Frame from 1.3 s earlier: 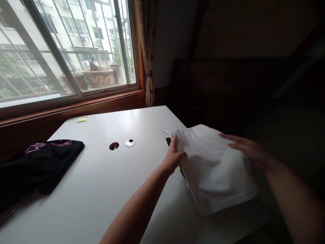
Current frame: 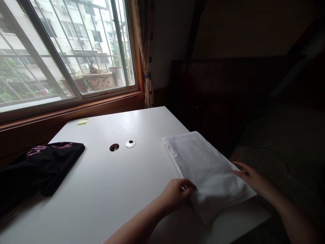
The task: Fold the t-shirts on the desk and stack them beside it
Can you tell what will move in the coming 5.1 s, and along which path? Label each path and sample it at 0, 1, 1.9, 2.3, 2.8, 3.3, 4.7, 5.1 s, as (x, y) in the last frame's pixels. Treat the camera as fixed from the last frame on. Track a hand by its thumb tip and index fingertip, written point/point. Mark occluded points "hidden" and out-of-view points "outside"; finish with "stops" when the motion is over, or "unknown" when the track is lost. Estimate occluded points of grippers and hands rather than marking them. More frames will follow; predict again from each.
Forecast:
folded white t-shirt: (206, 171) (199, 165) (182, 165) stops
black t-shirt with pink lettering: (38, 171) (38, 171) (38, 171) (38, 171) (31, 176) (94, 183) (131, 180) (130, 180)
left hand: (192, 191)/(198, 191) (112, 189)/(119, 180) (99, 185)/(106, 180) (68, 177)/(71, 169) (70, 172)/(74, 172) (130, 238)/(137, 238) (106, 199)/(110, 177) (109, 203)/(111, 184)
right hand: (234, 169)/(230, 165) (175, 142)/(175, 138) (172, 146)/(169, 142) (145, 189)/(137, 187) (144, 187)/(138, 186) (148, 178)/(142, 172) (146, 183)/(140, 178) (148, 183)/(139, 178)

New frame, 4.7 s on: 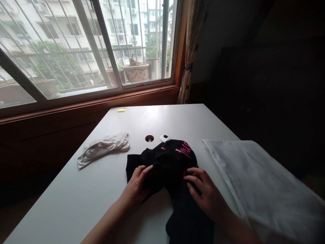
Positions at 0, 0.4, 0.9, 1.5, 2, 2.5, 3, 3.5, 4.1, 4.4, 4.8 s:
black t-shirt with pink lettering: (173, 176) (172, 176) (171, 182) (174, 191) (174, 191) (175, 198) (168, 206) (167, 198) (171, 184) (173, 191) (175, 198)
left hand: (147, 185)/(154, 167) (151, 190)/(156, 174) (145, 195)/(153, 186) (153, 205)/(155, 204) (143, 195)/(152, 188) (115, 200)/(117, 211) (116, 215)/(127, 214) (133, 188)/(138, 178) (111, 151)/(112, 145) (121, 169)/(123, 157) (111, 176)/(114, 163)
right hand: (191, 185)/(184, 178) (191, 185)/(180, 177) (193, 180)/(190, 182) (177, 163)/(168, 157) (195, 180)/(189, 179) (183, 177)/(176, 178) (176, 166)/(166, 158) (195, 147)/(196, 148) (211, 144)/(211, 143) (200, 164)/(201, 155) (224, 185)/(220, 171)

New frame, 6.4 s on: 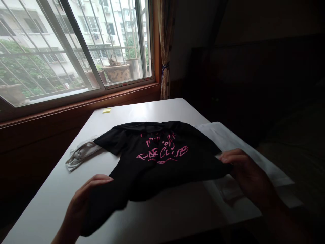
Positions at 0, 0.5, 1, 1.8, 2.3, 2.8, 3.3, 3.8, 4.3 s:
black t-shirt with pink lettering: (157, 159) (154, 189) (152, 191) (156, 193) (156, 188) (158, 186) (157, 187) (157, 188) (151, 190)
crumpled white garment: (83, 154) (83, 154) (83, 154) (83, 154) (83, 144) (85, 142) stops
right hand: (225, 166)/(224, 163) (250, 197)/(239, 195) (183, 191)/(178, 184) (197, 209)/(191, 213) (185, 203)/(185, 206) (193, 155)/(192, 155) (197, 138)/(198, 137) (208, 132)/(207, 130) (208, 141)/(200, 138)

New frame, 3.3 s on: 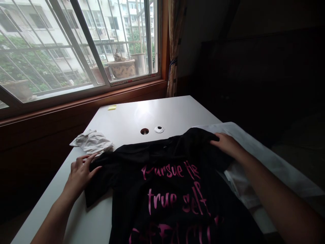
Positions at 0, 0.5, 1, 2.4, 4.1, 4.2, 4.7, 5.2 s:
black t-shirt with pink lettering: (168, 190) (170, 192) (161, 193) (160, 187) (159, 182) (160, 180) (160, 180) (164, 173)
left hand: (100, 165)/(95, 154) (85, 171)/(84, 169) unknown
right hand: (211, 140)/(211, 139) (226, 134)/(223, 132) (225, 143)/(215, 140) (180, 154)/(180, 155) unknown

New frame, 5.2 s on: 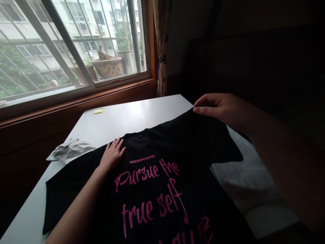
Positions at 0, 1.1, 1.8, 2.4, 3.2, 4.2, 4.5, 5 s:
left hand: (125, 148)/(123, 140) (125, 150)/(121, 141) (129, 148)/(123, 141) (125, 159)/(122, 149) (59, 189)/(41, 185) (73, 169)/(74, 158) (123, 154)/(120, 145) (121, 150)/(119, 142)
right hand: (193, 109)/(193, 108) (160, 144)/(160, 135) (144, 144)/(147, 135) (150, 140)/(152, 131) (150, 140)/(152, 131) (149, 144)/(150, 134) (151, 143)/(151, 134) (152, 141)/(152, 132)

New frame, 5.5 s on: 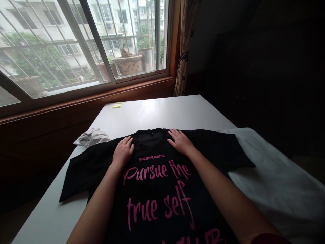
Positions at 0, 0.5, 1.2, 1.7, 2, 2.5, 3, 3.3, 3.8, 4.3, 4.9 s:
left hand: (133, 145)/(133, 138) (136, 147)/(133, 138) (133, 151)/(131, 141) (125, 178)/(123, 162) (100, 189)/(106, 176) (75, 176)/(57, 170) (75, 162)/(63, 154) (86, 156)/(85, 143) (105, 196)/(107, 176) (97, 193)/(101, 182) (93, 196)/(98, 186)

